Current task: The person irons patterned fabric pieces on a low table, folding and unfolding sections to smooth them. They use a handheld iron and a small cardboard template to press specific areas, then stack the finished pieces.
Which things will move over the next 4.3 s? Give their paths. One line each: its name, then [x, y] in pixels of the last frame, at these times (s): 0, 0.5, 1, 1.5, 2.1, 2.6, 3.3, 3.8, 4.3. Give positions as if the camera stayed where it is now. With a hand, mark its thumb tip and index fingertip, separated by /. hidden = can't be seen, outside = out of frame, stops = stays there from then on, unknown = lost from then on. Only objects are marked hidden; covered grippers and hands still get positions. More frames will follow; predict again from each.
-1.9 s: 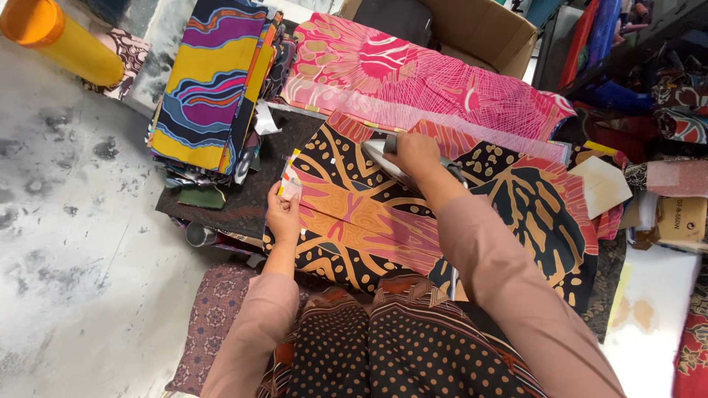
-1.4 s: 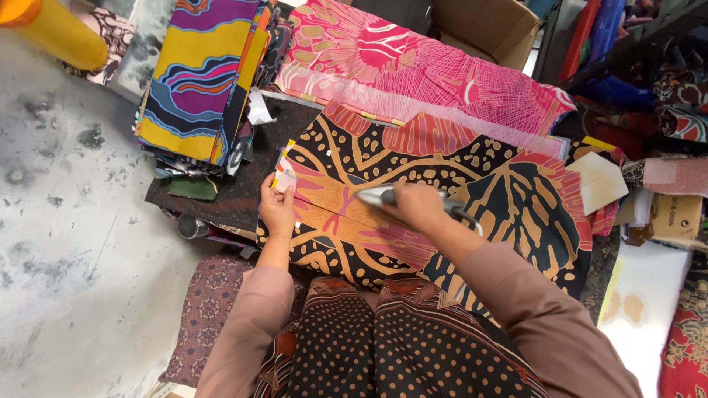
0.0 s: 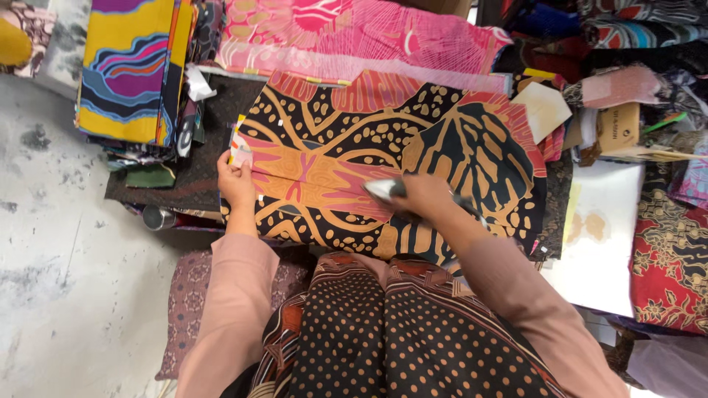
dark gray clothes iron: [416, 196] [637, 236] [636, 253] stops
large black, orange and pink fabric panel: [387, 171] [385, 172] [403, 172] [400, 165] [418, 165] [409, 172] [408, 174] [408, 176] [401, 182]
left hand: [247, 161]/[230, 150] [250, 154]/[220, 137] [253, 143]/[221, 125] [240, 157]/[219, 141] [411, 196]/[429, 184] [397, 209]/[418, 197] [397, 211]/[412, 200] [395, 208]/[412, 198] [268, 182]/[268, 179]
right hand: [397, 200]/[408, 188] [635, 232]/[651, 233] [535, 241]/[549, 235] [519, 221]/[523, 213] [554, 207]/[556, 204] [547, 224]/[548, 214] [540, 228]/[543, 226] [538, 229]/[543, 226] [506, 232]/[525, 212]

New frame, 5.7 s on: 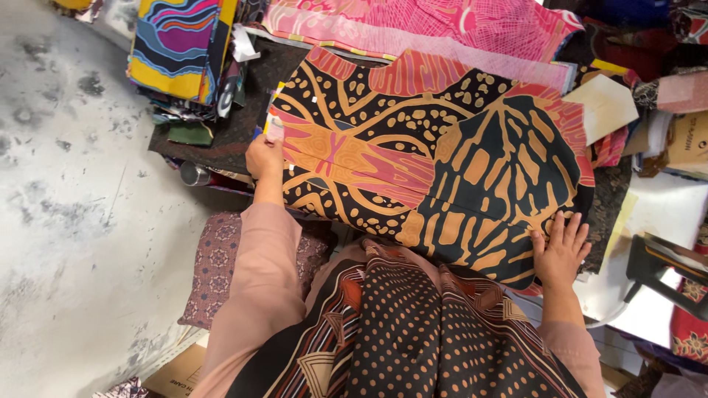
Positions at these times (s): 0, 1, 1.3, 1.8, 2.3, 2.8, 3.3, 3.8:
dark gray clothes iron: [670, 273] [670, 273] [670, 273] [670, 273] [670, 273] [603, 253] [681, 248] [701, 275]
left hand: [279, 140]/[273, 143] [317, 142]/[306, 120] [297, 140]/[275, 121] [402, 163]/[392, 137] [509, 221]/[535, 218] [517, 222]/[530, 213] [527, 222]/[550, 221] [553, 160]/[572, 147]
right hand: [534, 233]/[561, 214] [533, 232]/[562, 214] [536, 242]/[558, 226] [568, 252]/[602, 242] [623, 260]/[638, 271] [588, 241]/[613, 240] outside [624, 268]/[661, 271]

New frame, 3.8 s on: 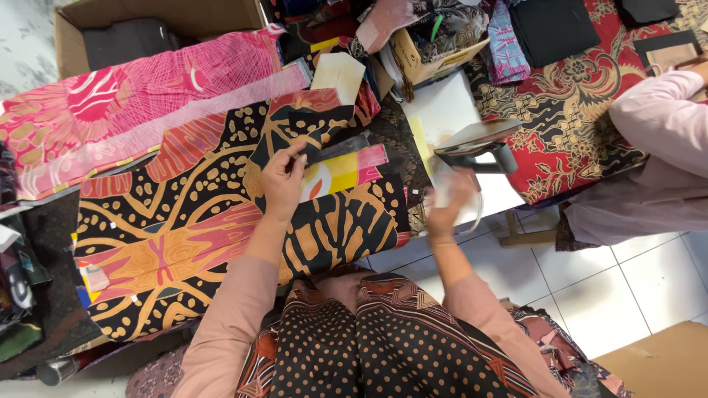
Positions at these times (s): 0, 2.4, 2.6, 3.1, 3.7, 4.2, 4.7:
large black, orange and pink fabric panel: [238, 216] [362, 263] [320, 245] [187, 281] [380, 271] [196, 213] [128, 212]
left hand: [304, 157]/[305, 141] [96, 393]/[83, 377] [97, 286]/[113, 262] [264, 291]/[239, 290] [264, 323]/[241, 302] [167, 297]/[142, 297] [127, 299]/[90, 302]

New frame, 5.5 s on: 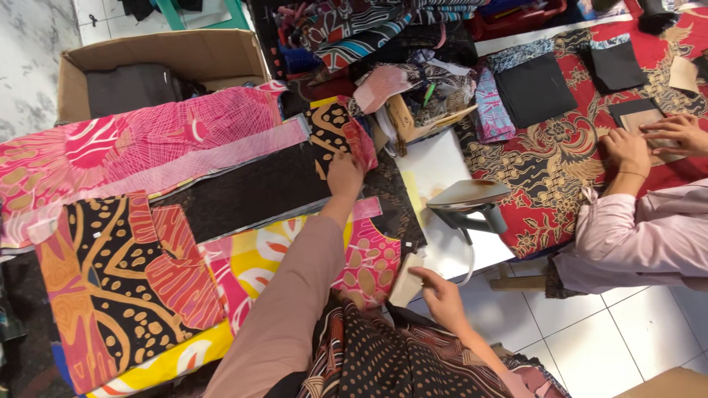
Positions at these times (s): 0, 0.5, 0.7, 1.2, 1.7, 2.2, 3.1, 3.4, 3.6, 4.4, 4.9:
dark gray clothes iron: [469, 205] [469, 205] [469, 205] [469, 205] [469, 205] [469, 205] [469, 205] [469, 205] [469, 205] [344, 237] [345, 237]
cream cardboard pocket template: [407, 281] [432, 244] [450, 253] [479, 257] [299, 268] [306, 262] [303, 257] [305, 263] [306, 262] [300, 271] [302, 271]
small black and orange pocket fabric: [341, 137] [342, 131] [342, 128] [281, 236] [294, 265] [298, 260] [296, 261] [299, 262] [301, 263] [298, 275] [301, 272]
left hand: [359, 158]/[349, 153] [371, 149]/[352, 152] [345, 132]/[341, 136] [311, 255]/[304, 255] [270, 289]/[267, 266] [303, 281]/[303, 252] [304, 283]/[305, 249] [303, 284]/[301, 245] [303, 284]/[302, 248] [284, 247]/[281, 235] [283, 240]/[288, 232]
right hand: [424, 287]/[412, 269] [447, 251]/[445, 240] [479, 262]/[478, 253] [516, 269]/[515, 261] [309, 246]/[301, 232] [313, 296]/[307, 269] [313, 230]/[308, 224] [347, 248]/[348, 236] [463, 254]/[489, 249] [313, 242]/[330, 227] [318, 243]/[334, 227]

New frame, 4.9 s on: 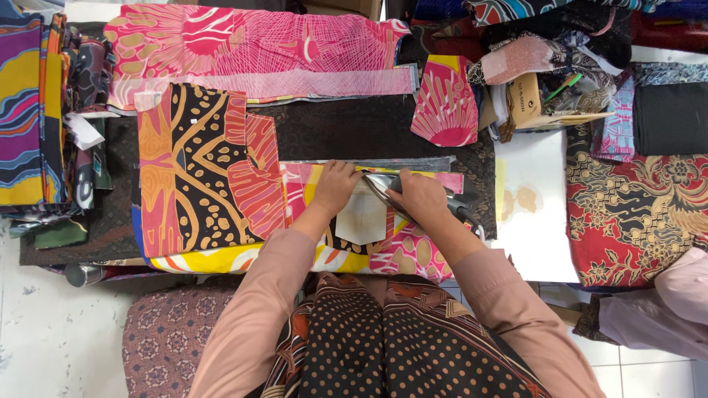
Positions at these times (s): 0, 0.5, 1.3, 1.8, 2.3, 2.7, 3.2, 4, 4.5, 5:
dark gray clothes iron: [412, 195] [389, 188] [555, 167] [561, 185] [561, 185] [561, 185] [561, 185] [561, 185] [561, 185] [563, 176]
cream cardboard pocket template: [362, 214] [356, 216] [366, 211] [366, 211] [357, 214] [349, 226] [387, 151] [363, 195] stops
small black and orange pocket fabric: [361, 214] [355, 218] [364, 212] [364, 212] [355, 215] [357, 220] [399, 145] [363, 198] stops
left hand: [353, 179]/[359, 173] [330, 195]/[334, 180] [364, 221]/[347, 185] [361, 221]/[344, 186] [348, 219]/[345, 200] [340, 195]/[339, 184] [381, 195]/[379, 177] [376, 220]/[379, 194] [382, 222]/[402, 191] [380, 223]/[395, 197]
right hand: [388, 192]/[408, 181] [361, 185]/[380, 173] [579, 166]/[576, 169] [433, 173]/[434, 161] [358, 186]/[357, 184] [361, 225]/[356, 209] [397, 184]/[400, 175] [397, 197]/[404, 190] [401, 211]/[400, 202] [570, 178]/[596, 180]

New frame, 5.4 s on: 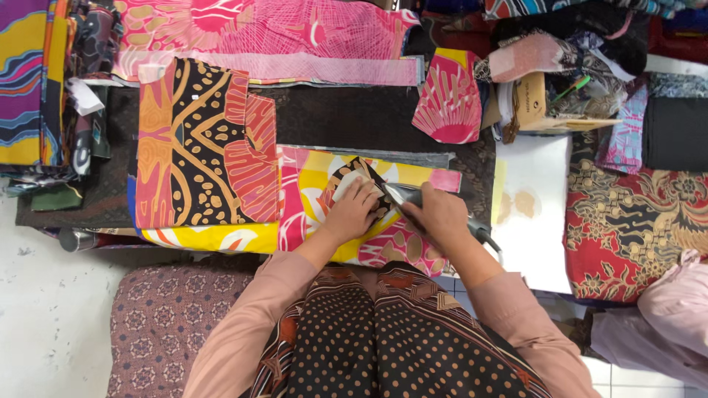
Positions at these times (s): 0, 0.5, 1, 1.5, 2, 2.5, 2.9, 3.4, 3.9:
dark gray clothes iron: [423, 206] [396, 187] [407, 189] [388, 181] [385, 190] [374, 187] [371, 212] [553, 172] [564, 178]
cream cardboard pocket template: [352, 188] [356, 195] [363, 196] [355, 197] [356, 202] [351, 205] [364, 192] stops
small black and orange pocket fabric: [356, 192] [359, 197] [368, 200] [361, 200] [361, 201] [357, 207] [367, 194] stops
left hand: [373, 214]/[377, 191] [344, 169]/[339, 165] [355, 174]/[362, 167] [336, 185]/[338, 173] [337, 184]/[338, 177] [332, 209]/[332, 189] [321, 203]/[328, 186] [332, 222]/[341, 198] [340, 226]/[342, 197]
right hand: [403, 203]/[428, 194] [375, 179]/[396, 168] [384, 189]/[405, 180] [365, 178]/[384, 166] [362, 190]/[381, 179] [348, 187]/[364, 173] [341, 218]/[356, 207] [566, 178]/[570, 177] [391, 236]/[383, 221]

